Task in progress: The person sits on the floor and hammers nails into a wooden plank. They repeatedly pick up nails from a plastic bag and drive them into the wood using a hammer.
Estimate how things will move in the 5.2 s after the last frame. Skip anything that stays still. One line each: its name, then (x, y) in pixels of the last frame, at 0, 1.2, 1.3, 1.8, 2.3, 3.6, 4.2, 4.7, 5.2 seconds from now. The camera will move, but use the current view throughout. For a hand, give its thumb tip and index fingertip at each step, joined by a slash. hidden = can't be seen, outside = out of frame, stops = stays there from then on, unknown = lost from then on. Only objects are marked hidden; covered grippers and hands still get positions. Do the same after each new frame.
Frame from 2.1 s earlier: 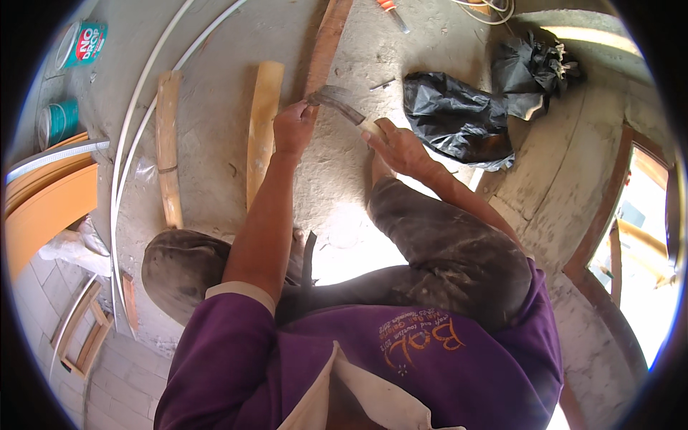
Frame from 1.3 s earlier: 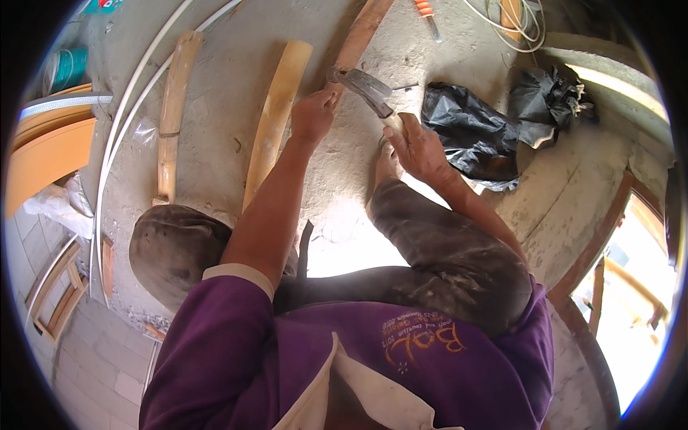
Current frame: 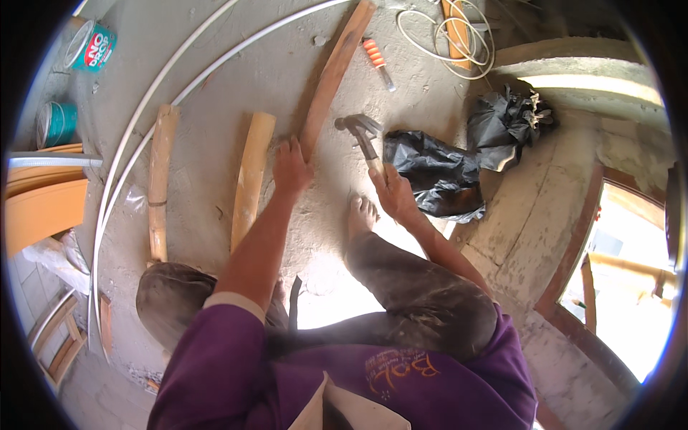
claw hammer with pale wooden handle: (371, 157) (363, 143) (345, 153) (351, 142) (363, 140) (351, 152) (365, 148) (355, 149) (362, 152)
reddish-brown wooden plank: (332, 77) (325, 92) (327, 87) (324, 87) (327, 89) stops
right hand: (370, 176)/(378, 175) (357, 166)/(369, 157) (347, 168)/(361, 163) (352, 163)/(364, 155) (354, 158)/(367, 149) (352, 173)/(364, 164) (356, 166)/(368, 164) stops

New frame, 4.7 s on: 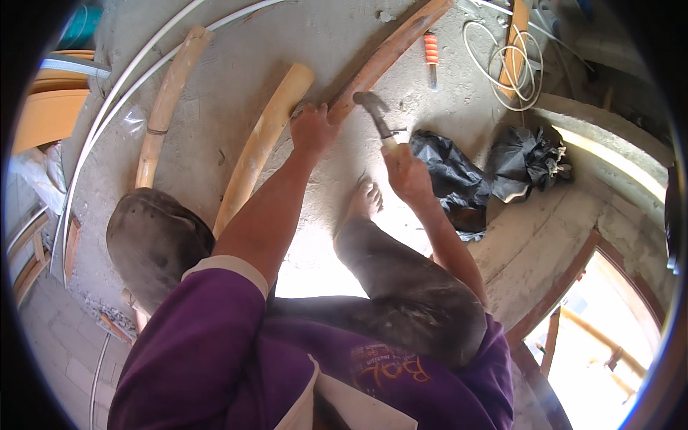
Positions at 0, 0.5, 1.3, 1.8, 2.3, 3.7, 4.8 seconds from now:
claw hammer with pale wooden handle: (386, 135) (393, 142) (409, 162) (415, 191) (400, 186) (401, 193) (393, 174)
left hand: (339, 125)/(322, 102) (338, 128)/(322, 105) (319, 144)/(304, 121) (332, 126)/(333, 119) (356, 128)/(350, 114) (385, 96)/(381, 93) (315, 102)/(310, 102)
right hand: (382, 155)/(393, 153) (383, 154)/(395, 150) (402, 171)/(401, 177) (408, 196)/(401, 206) (392, 193)/(395, 202) (391, 203)/(397, 199) (393, 171)/(385, 188)

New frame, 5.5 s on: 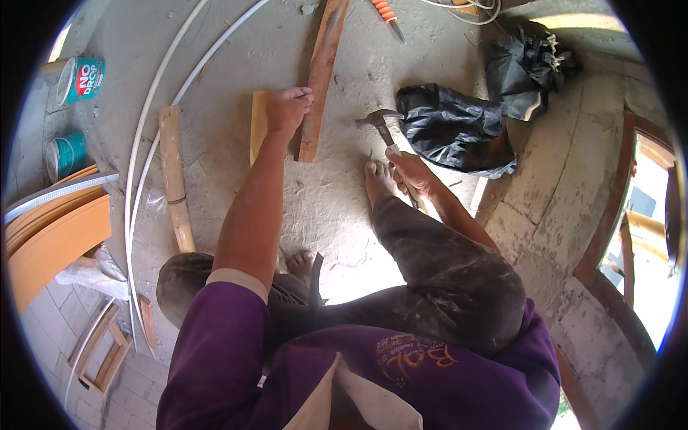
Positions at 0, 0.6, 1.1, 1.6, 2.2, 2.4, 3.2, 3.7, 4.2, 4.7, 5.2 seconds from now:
claw hammer with pale wooden handle: (390, 145) (387, 130) (377, 119) (359, 123) (355, 121) (356, 115) (367, 115) (356, 120) (352, 114) (369, 117) (392, 123)
small metal nail: (301, 96) (306, 97) (303, 97) (312, 101) (315, 102) (315, 100) (314, 96) (314, 94) (314, 94) hidden hidden
left hand: (310, 95)/(310, 92) (314, 96)/(312, 93) (312, 96)/(311, 94) (317, 100)/(312, 96) (321, 103)/(317, 99) (318, 100)/(316, 96) (299, 122)/(286, 109) (318, 149)/(294, 135) (319, 151)/(292, 137) (314, 155)/(292, 142) (313, 102)/(313, 92)
right hand: (389, 147)/(392, 165) (388, 142)/(391, 151) (383, 153)/(376, 139) (363, 136)/(380, 136) (360, 135)/(375, 131) (361, 130)/(376, 128) (371, 126)/(385, 126) (365, 132)/(377, 132) (360, 127)/(372, 128) (369, 134)/(378, 137) (391, 143)/(401, 139)

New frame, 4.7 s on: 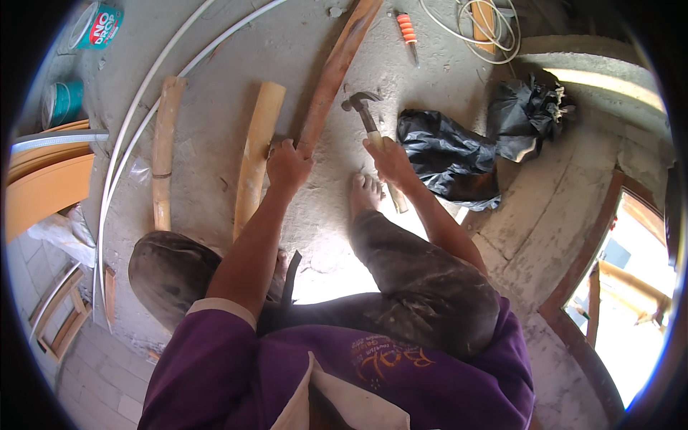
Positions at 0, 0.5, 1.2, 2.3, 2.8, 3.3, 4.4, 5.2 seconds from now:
claw hammer with pale wooden handle: (373, 132) (390, 141) (386, 140) (380, 139) stops
reddish-brown wooden plank: (332, 75) (334, 74) (334, 74) (348, 66) (336, 71) (337, 73) (338, 72) (310, 56)
left hand: (306, 157)/(288, 139) (319, 105)/(320, 95) (288, 72)/(287, 75) (334, 158)/(329, 151) (308, 156)/(296, 155) (312, 152)/(298, 146) (310, 155)/(298, 140) (298, 123)/(259, 95)
right hand: (365, 147)/(373, 152) (383, 159)/(393, 158) (379, 159)/(383, 162) (339, 136)/(349, 141) (316, 162)/(320, 146) (311, 154)/(316, 150) (313, 157)/(320, 159) (295, 101)/(310, 104)

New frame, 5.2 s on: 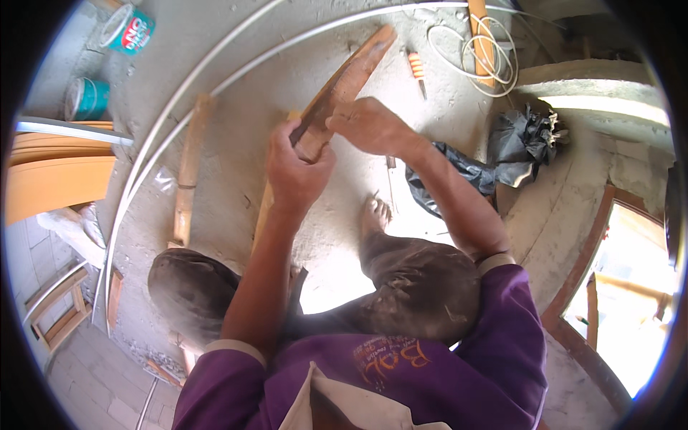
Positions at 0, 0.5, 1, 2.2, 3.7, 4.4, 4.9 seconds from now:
reddish-brown wooden plank: (342, 90) (302, 53) (342, 47) (250, 132) (306, 85) stops
left hand: (328, 147)/(297, 121) (282, 0)/outside outside (171, 222)/(157, 182) (300, 148)/(279, 136) (300, 149)/(276, 143) (297, 148)/(276, 142)
right hand: (328, 128)/(339, 132) (305, 4)/(317, 14) outside/(341, 18) (300, 95)/(292, 96) (304, 71)/(315, 68) (304, 69)/(314, 64) (302, 71)/(306, 75)

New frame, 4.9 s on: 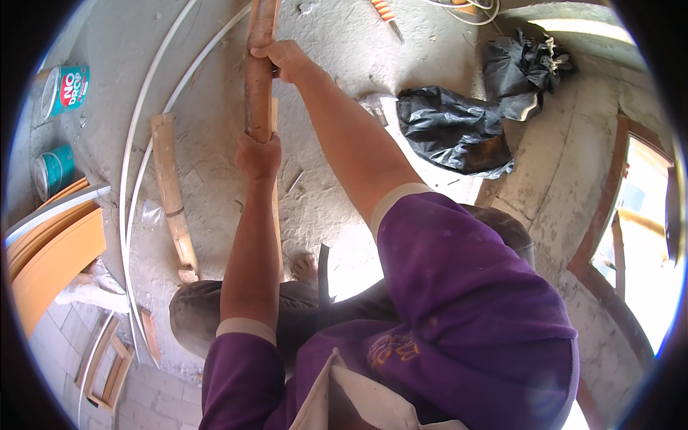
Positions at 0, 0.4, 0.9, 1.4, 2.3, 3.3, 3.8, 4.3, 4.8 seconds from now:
claw hammer with pale wooden handle: (382, 116) (382, 116) (382, 116) (382, 116) (386, 127) (305, 121) (297, 137) (302, 115) (302, 129)
right hand: (251, 52)/(258, 53) (250, 54)/(257, 56) (255, 64)/(260, 61) (254, 61)/(260, 61) (384, 143)/(396, 131) (329, 135)/(335, 121) (324, 142)/(329, 126) (322, 132)/(326, 110) (319, 132)/(332, 118)

